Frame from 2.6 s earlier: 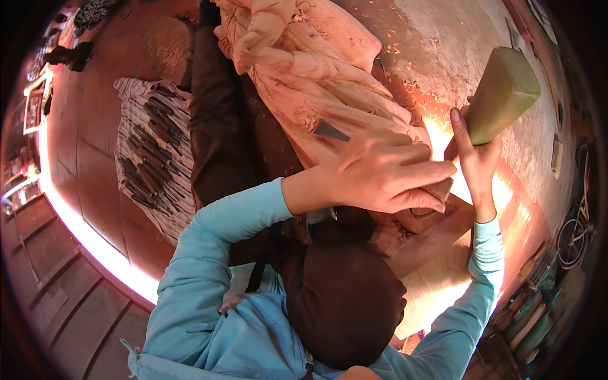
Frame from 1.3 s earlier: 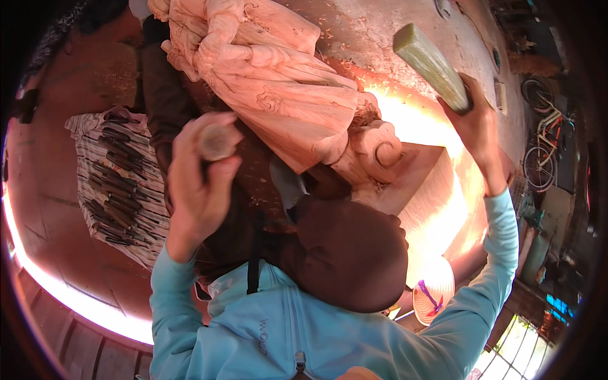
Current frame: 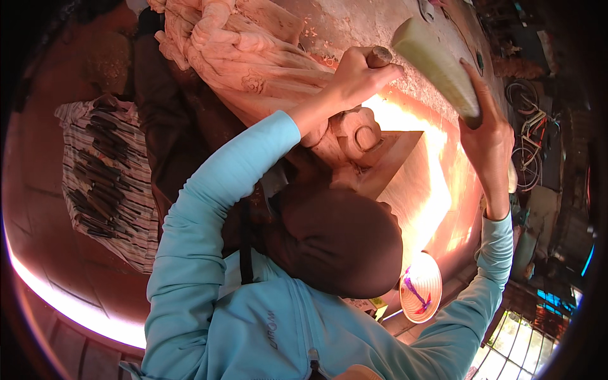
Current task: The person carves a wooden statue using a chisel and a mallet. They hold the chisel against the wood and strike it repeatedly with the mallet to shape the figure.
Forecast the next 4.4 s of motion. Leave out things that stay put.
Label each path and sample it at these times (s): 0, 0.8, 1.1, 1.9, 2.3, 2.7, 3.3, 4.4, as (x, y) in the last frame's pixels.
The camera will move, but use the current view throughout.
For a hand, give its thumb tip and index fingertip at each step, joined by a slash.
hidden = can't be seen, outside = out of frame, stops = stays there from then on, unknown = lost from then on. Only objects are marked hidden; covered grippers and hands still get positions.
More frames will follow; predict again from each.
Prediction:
wooden-handled chisel: (377, 58) (384, 69) (385, 71) (373, 71) (378, 74) (382, 78) (387, 82) (392, 67)
long pale green mallet bar: (443, 76) (457, 80) (477, 85) (438, 81) (480, 85) (484, 95) (494, 97) (465, 105)
left hand: (401, 72)/(382, 82) (402, 79)/(385, 90) (402, 83)/(381, 90) (390, 83)/(371, 88) (392, 87)/(370, 92) (396, 90)/(373, 94) (396, 96)/(375, 96) (406, 79)/(386, 89)
right hand: (468, 109)/(470, 66) (461, 118)/(467, 82) (464, 119)/(471, 81) (459, 117)/(466, 77) (463, 117)/(479, 80) (458, 125)/(471, 90) (464, 124)/(486, 98) (453, 138)/(475, 107)

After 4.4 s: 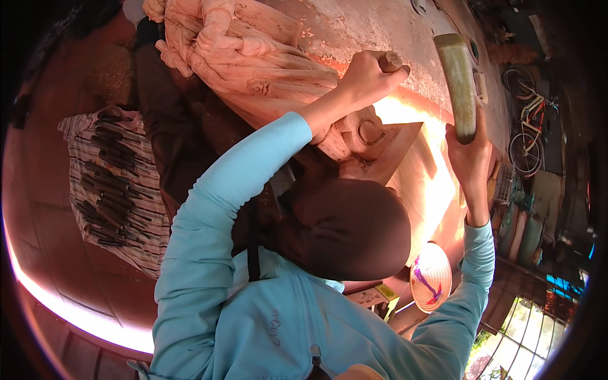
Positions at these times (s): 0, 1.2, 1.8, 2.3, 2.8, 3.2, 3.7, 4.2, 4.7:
wooden-handled chisel: (389, 63) (371, 63) (378, 68) (364, 68) (366, 69) (370, 70) (376, 76) (371, 57) (372, 51)
long pale green mallet bar: (461, 93) (438, 68) (466, 75) (439, 63) (421, 79) (454, 73) (423, 86) (441, 88) (473, 66)
left hand: (403, 73)/(385, 83) (389, 73)/(370, 81) (391, 75)/(377, 85) (382, 74)/(363, 85) (383, 76)/(366, 86) (387, 78)/(370, 87) (390, 86)/(379, 90) (391, 64)/(371, 76) (392, 56)/(373, 71)
right hand: (451, 126)/(470, 94) (454, 103)/(458, 61) (462, 106)/(476, 70) (446, 96)/(446, 54) (446, 106)/(442, 67) (455, 106)/(460, 67) (451, 114)/(446, 74) (447, 118)/(454, 80) (458, 101)/(476, 70)

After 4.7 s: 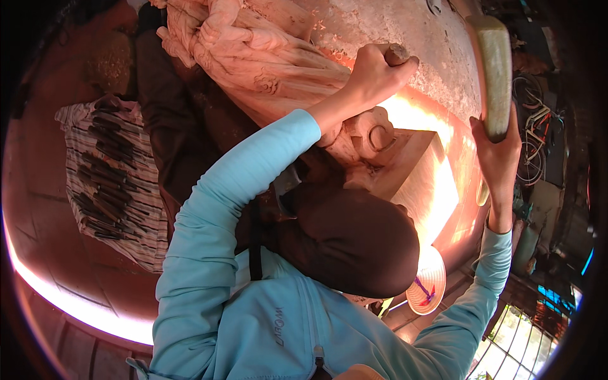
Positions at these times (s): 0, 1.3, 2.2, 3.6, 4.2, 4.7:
wooden-handled chisel: (395, 56) (404, 71) (400, 76) (390, 57) (398, 72) (398, 85)
long pale green mallet bar: (497, 85) (471, 81) (452, 88) (454, 69) (481, 74) (452, 90)
left hand: (416, 64)/(394, 78) (416, 81)/(395, 88) (411, 84)/(393, 91) (404, 70)/(388, 79) (408, 82)/(389, 87) (406, 95)/(389, 99)
right hand: (478, 119)/(499, 90) (481, 118)/(489, 77) (471, 120)/(476, 81) (475, 102)/(477, 65) (471, 109)/(485, 75) (469, 122)/(472, 81)

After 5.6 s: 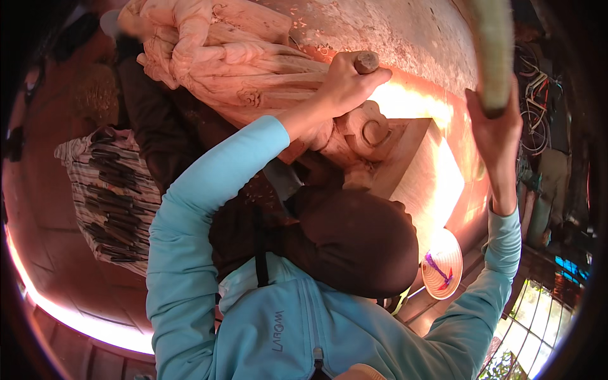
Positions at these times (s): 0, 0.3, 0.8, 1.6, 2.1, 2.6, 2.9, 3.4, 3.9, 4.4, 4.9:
wooden-handled chisel: (366, 64) (359, 65) (365, 65) (370, 67) (373, 79) (373, 76) (371, 78) (374, 60) (366, 61) (379, 54) (380, 54)
long pale green mallet bar: (494, 62) (472, 58) (451, 75) (455, 58) (427, 86) (471, 77) (453, 79) (470, 77) (464, 44) (452, 52) (455, 43)
left hand: (386, 73)/(364, 83) (381, 77)/(360, 85) (390, 70)/(367, 84) (389, 78)/(373, 87) (392, 82)/(371, 94) (387, 85)/(368, 93) (387, 86)/(368, 93) (396, 67)/(372, 79) (385, 70)/(367, 80) (399, 61)/(381, 72) (396, 62)/(378, 71)
right hand: (469, 95)/(485, 54) (460, 97)/(465, 46) (453, 111)/(467, 65) (459, 100)/(463, 52) (458, 115)/(450, 70) (463, 121)/(470, 75) (456, 120)/(464, 75) (463, 114)/(481, 74) (459, 86)/(452, 35) (449, 84)/(457, 52) (457, 76)/(458, 40)

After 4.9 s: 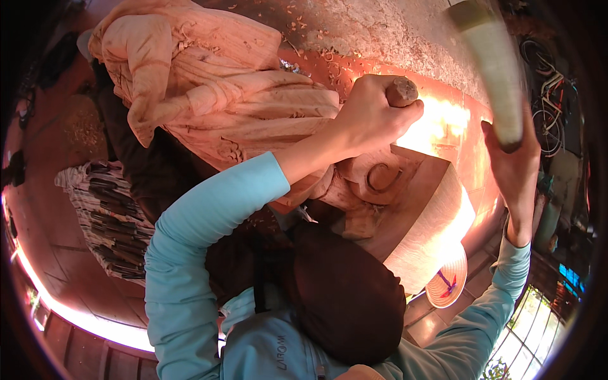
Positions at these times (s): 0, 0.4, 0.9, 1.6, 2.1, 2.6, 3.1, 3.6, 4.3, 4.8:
wooden-handled chisel: (400, 92) (403, 98) (400, 117) (404, 106) (393, 112) (408, 115) (395, 123) (363, 130) (352, 146) (344, 159)
long pale green mallet bar: (499, 84) (547, 117) (453, 124) (554, 141) (456, 119) (550, 136) (454, 118) (525, 164) (448, 177) (501, 210)
left hand: (420, 106)/(395, 119) (419, 112)/(400, 124) (422, 125)/(401, 128) (425, 118)/(398, 126) (416, 110)/(398, 115) (430, 123)/(402, 131) (417, 120)/(394, 124) (399, 119)/(375, 143) (372, 100)/(364, 105) (389, 142)/(367, 165)
right hand: (493, 126)/(505, 83) (504, 128)/(518, 106) (480, 151)/(482, 105) (509, 142)/(522, 125) (481, 149)/(487, 101) (509, 137)/(517, 127) (482, 151)/(486, 106) (498, 193)/(532, 157) (457, 189)/(475, 161) (485, 231)/(527, 204)

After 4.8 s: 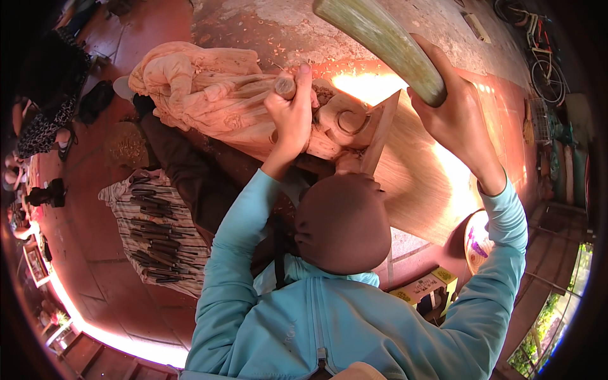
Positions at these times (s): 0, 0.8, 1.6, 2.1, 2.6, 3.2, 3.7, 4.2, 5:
wooden-handled chisel: (285, 87) (297, 82) (293, 83) (292, 76) (288, 90) (284, 108) (300, 99) (296, 102) (291, 108)
long pale green mallet bar: (401, 59) (367, 49) (372, 70) (396, 50) (358, 71) (368, 71) (374, 72) (377, 93) (383, 91)
left hand: (306, 67)/(305, 90) (312, 70)/(312, 87) (313, 66)/(309, 86) (312, 61)/(304, 84) (311, 70)/(308, 83) (299, 87)/(300, 107) (313, 83)/(313, 97) (320, 92)/(319, 89) (308, 91)/(310, 102)
right hand: (416, 91)/(409, 37) (390, 71)/(364, 30) (406, 80)/(377, 41) (413, 83)/(402, 25) (393, 79)/(358, 43) (393, 95)/(370, 42) (395, 87)/(376, 39) (400, 99)/(378, 62) (409, 114)/(390, 66)

